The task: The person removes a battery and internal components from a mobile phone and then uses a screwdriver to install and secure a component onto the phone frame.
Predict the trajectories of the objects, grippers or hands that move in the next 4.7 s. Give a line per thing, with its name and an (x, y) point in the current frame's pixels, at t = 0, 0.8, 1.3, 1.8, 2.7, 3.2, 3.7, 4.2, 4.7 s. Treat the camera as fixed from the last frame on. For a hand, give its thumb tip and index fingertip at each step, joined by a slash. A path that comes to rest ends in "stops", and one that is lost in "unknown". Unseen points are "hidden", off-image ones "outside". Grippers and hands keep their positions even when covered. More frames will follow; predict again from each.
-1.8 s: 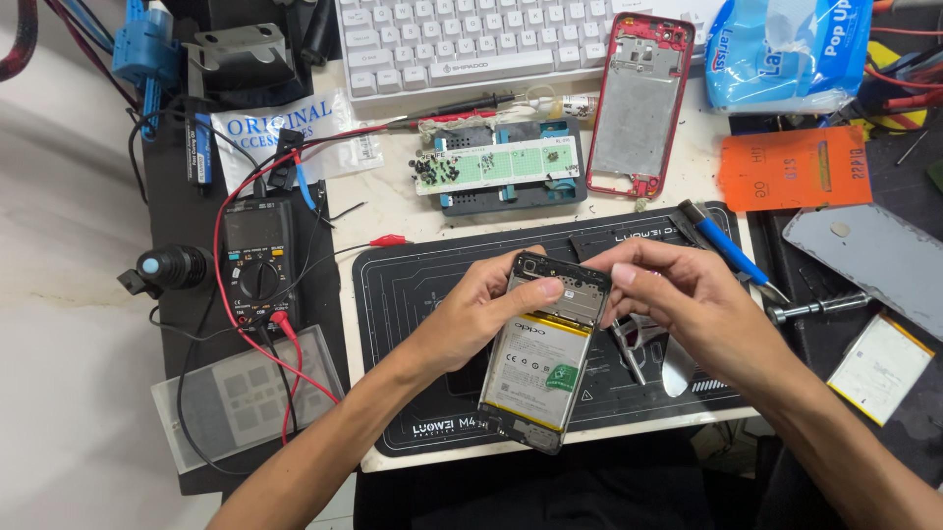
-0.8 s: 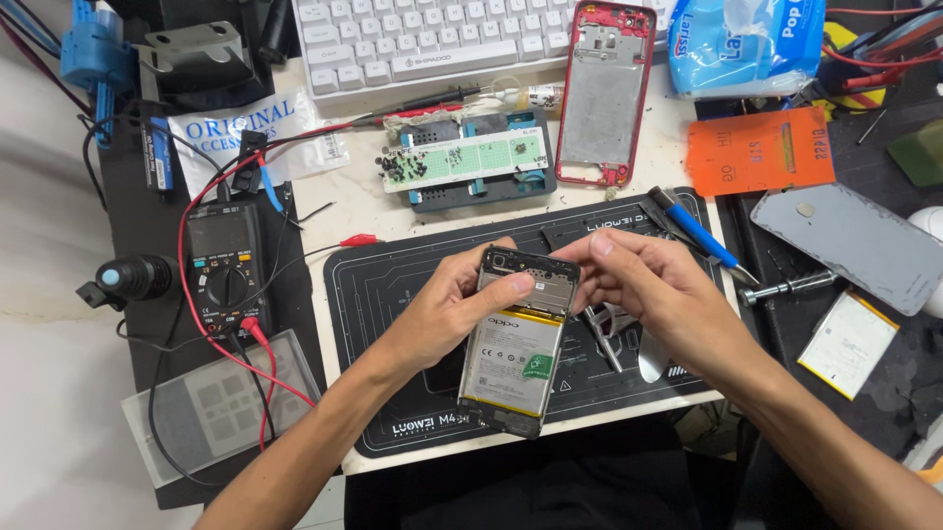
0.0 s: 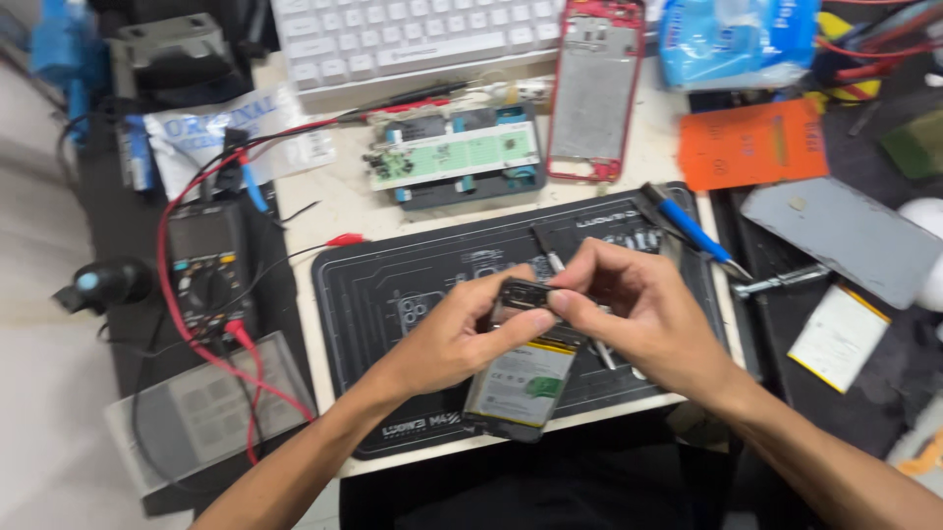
opened smartphone with exposed battery: (525, 362) (524, 314) (398, 264) (383, 248) (426, 252) (443, 277) stops
black and silver precision screwdriver: (781, 280) (819, 296) (910, 253) (553, 120) (566, 70) (526, 112) (522, 145) (472, 181) (473, 207)
left hand: (546, 324)/(543, 324) (529, 256)/(539, 245) (368, 185)/(400, 162) (355, 165)/(383, 139) (416, 196)/(400, 135) (469, 230)/(482, 210) (474, 234)/(481, 232) (451, 207)/(467, 160) (452, 210)/(467, 165)
right hand: (551, 301)/(555, 297) (828, 311)/(823, 277) (833, 266)/(857, 217) (540, 146)/(537, 111) (563, 106)/(562, 71) (541, 138)/(535, 103) (523, 183)/(527, 140) (501, 222)/(525, 146) (495, 243)/(507, 188)

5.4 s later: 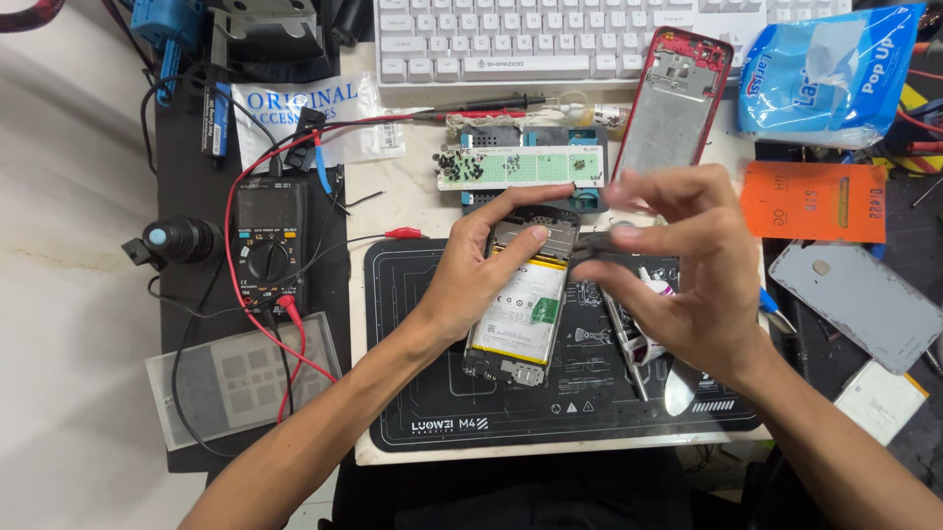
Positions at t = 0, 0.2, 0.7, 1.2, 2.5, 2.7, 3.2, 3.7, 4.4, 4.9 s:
black and silver precision screwdriver: (604, 241) (604, 244) (606, 246) (591, 234) (669, 150) (650, 174) (644, 187) (636, 202) (631, 210) (626, 217)
left hand: (548, 233)/(570, 194) (549, 231)/(571, 192) (549, 235)/(571, 194) (545, 239)/(565, 197) (554, 243)/(566, 231) (563, 254)/(564, 231) (561, 249)/(561, 243) (562, 253)/(559, 249) (574, 268)/(574, 197) (566, 256)/(561, 161)
right hand: (591, 270)/(633, 225) (590, 262)/(634, 227) (577, 259)/(621, 228) (594, 257)/(611, 229) (696, 131)/(763, 107) (680, 154)/(738, 125) (675, 172)/(746, 142) (664, 201)/(717, 165) (643, 224)/(686, 193) (637, 234)/(666, 207)

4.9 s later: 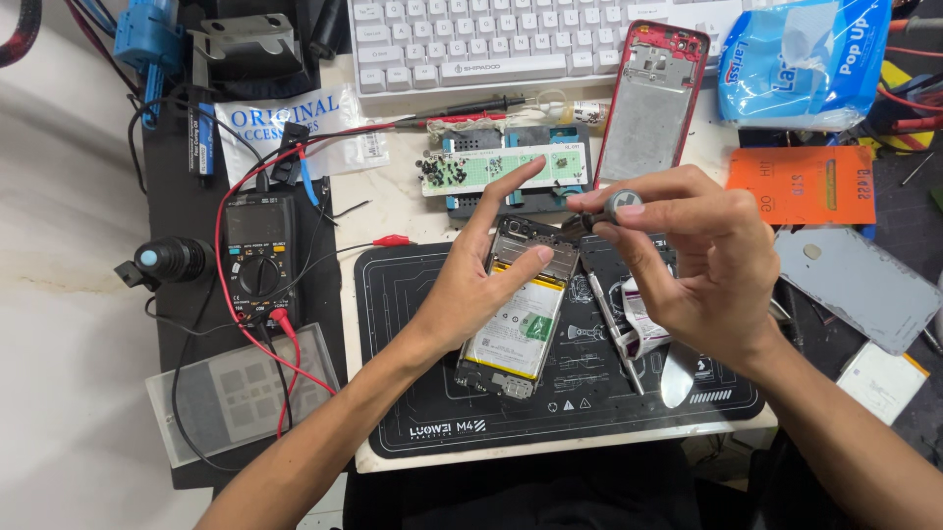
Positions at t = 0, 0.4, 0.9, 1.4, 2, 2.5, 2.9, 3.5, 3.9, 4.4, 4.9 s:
opened smartphone with exposed battery: (517, 309) (522, 303) (531, 306) (529, 324) (562, 318) (566, 335) (563, 343) (551, 299) (541, 341) (546, 351) (544, 350)
black and silver precision screwdriver: (604, 215) (659, 197) (721, 242) (635, 247) (647, 269) (649, 296) (643, 298) (649, 254) (656, 203) (621, 253) (599, 249)
left hand: (550, 256)/(541, 162) (541, 249)/(554, 222) (547, 261)/(562, 265) (560, 265)/(558, 284) (591, 329)/(582, 312) (574, 346)/(578, 323) (570, 351)/(578, 336) (565, 305)/(563, 302) (567, 273)/(560, 285) (573, 282)/(570, 293) (573, 280)/(570, 291)
right hand: (617, 231)/(641, 203) (680, 204)/(742, 169) (739, 237)/(827, 215) (650, 250)/(707, 222) (620, 324)/(603, 290) (616, 351)/(609, 322) (613, 359)/(607, 330) (594, 300)/(592, 267) (640, 217)/(699, 124) (624, 268)/(683, 238) (592, 276)/(642, 248)

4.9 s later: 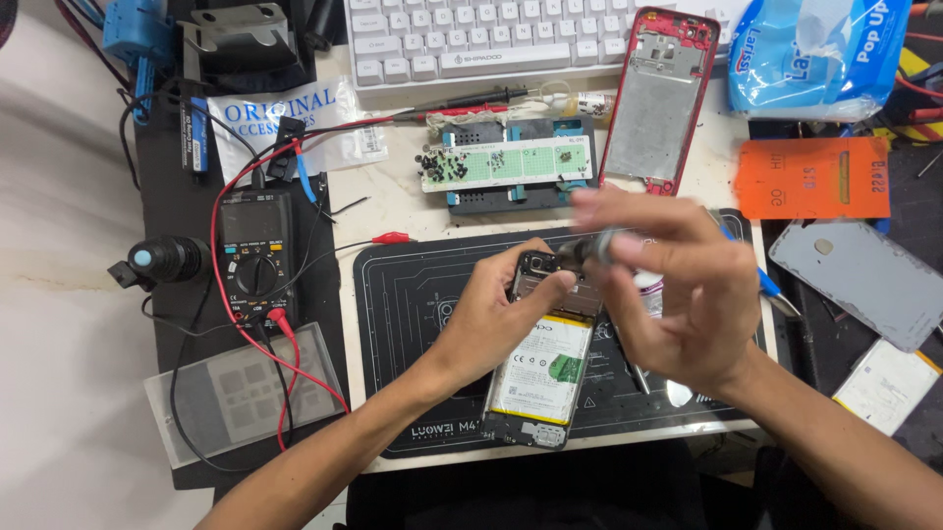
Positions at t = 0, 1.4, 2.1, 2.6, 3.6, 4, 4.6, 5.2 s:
opened smartphone with exposed battery: (542, 350) (529, 335) (522, 335) (521, 325) (522, 330) (522, 332) (522, 328) (528, 359)
black and silver precision screwdriver: (597, 249) (617, 212) (646, 128) (662, 139) (642, 187) (638, 215) (620, 214) (557, 275)
left hand: (571, 279)/(569, 290) (563, 268)/(560, 279) (558, 268)/(560, 226) (553, 260)/(559, 241) (559, 271)/(557, 267) (561, 275)/(559, 271) (562, 274)/(560, 269) (577, 309)/(540, 188)
right hand: (590, 275)/(641, 248) (656, 197)/(695, 178) (665, 116)/(722, 97) (699, 108)/(761, 81) (674, 166)/(734, 129) (665, 208)/(739, 171) (635, 211)/(696, 163) (574, 290)/(579, 267)

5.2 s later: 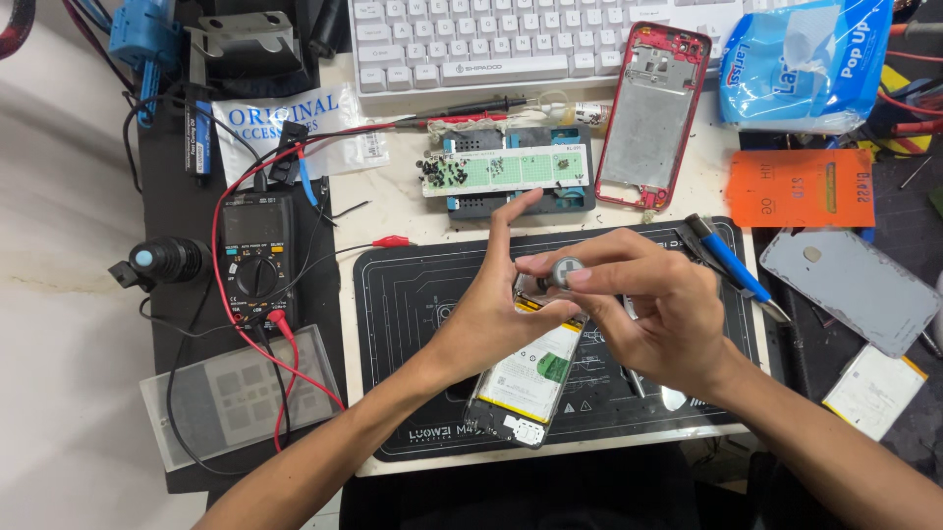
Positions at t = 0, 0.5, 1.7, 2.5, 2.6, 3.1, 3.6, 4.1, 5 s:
opened smartphone with exposed battery: (528, 361) (528, 359) (525, 360) (525, 358) (525, 356) (523, 330) stops
black and silver precision screwdriver: (557, 277) (558, 280) (550, 284) (645, 137) (638, 138) (645, 162) (631, 179) (614, 209) (610, 225)
left hand: (576, 311)/(540, 191) (569, 317)/(538, 199) (569, 318)/(545, 204) (575, 289)/(568, 309) (574, 288)/(561, 319) (557, 268)/(557, 236) (550, 259)/(558, 255) (554, 265)/(565, 258) (537, 254)/(545, 210)
right hand: (574, 291)/(579, 269) (546, 313)/(580, 273) (545, 306)/(573, 279) (666, 124)/(724, 103) (662, 126)/(719, 109) (680, 141)/(745, 110) (663, 159)/(723, 127) (633, 213)/(685, 171) (621, 249)/(664, 213)

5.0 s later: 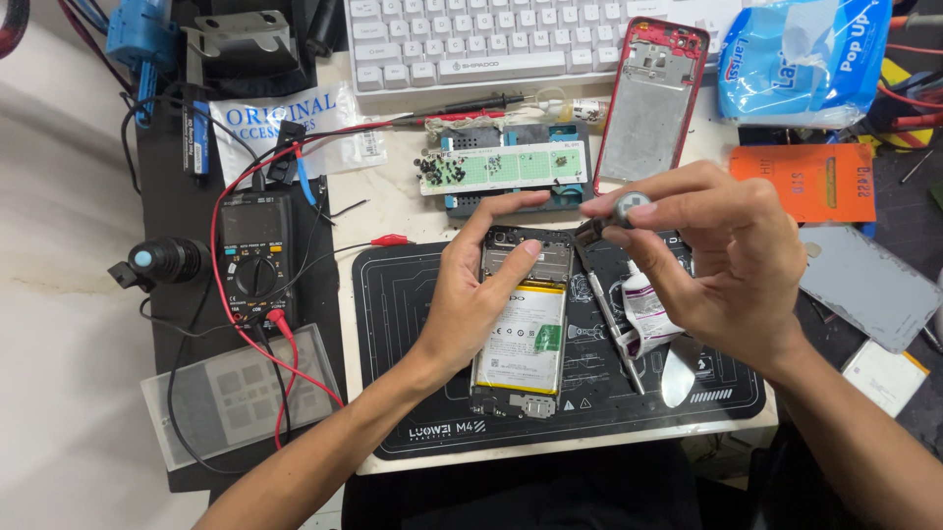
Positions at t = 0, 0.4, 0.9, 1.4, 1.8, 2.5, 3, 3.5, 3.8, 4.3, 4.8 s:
black and silver precision screwdriver: (610, 219) (610, 213) (608, 222) (602, 219) (587, 204) (624, 156) (616, 124) (660, 150) (689, 159) (655, 173) (633, 189)
left hand: (537, 249)/(545, 204) (538, 254)/(497, 170) (537, 251)/(497, 166) (536, 247)/(496, 165) (534, 251)/(496, 168) (527, 246)/(506, 175) (525, 244)/(522, 196) (534, 246)/(544, 232) (540, 248)/(548, 230) (547, 256)/(549, 238) (542, 249)/(548, 242)
right hand: (621, 243)/(664, 207) (610, 231)/(661, 194) (606, 231)/(645, 207) (593, 229)/(628, 202) (599, 230)/(622, 208) (655, 158)/(704, 149) (657, 113)/(703, 103) (714, 107)/(755, 103) (746, 127)/(794, 121) (695, 151)/(776, 139) (665, 175)/(742, 148)

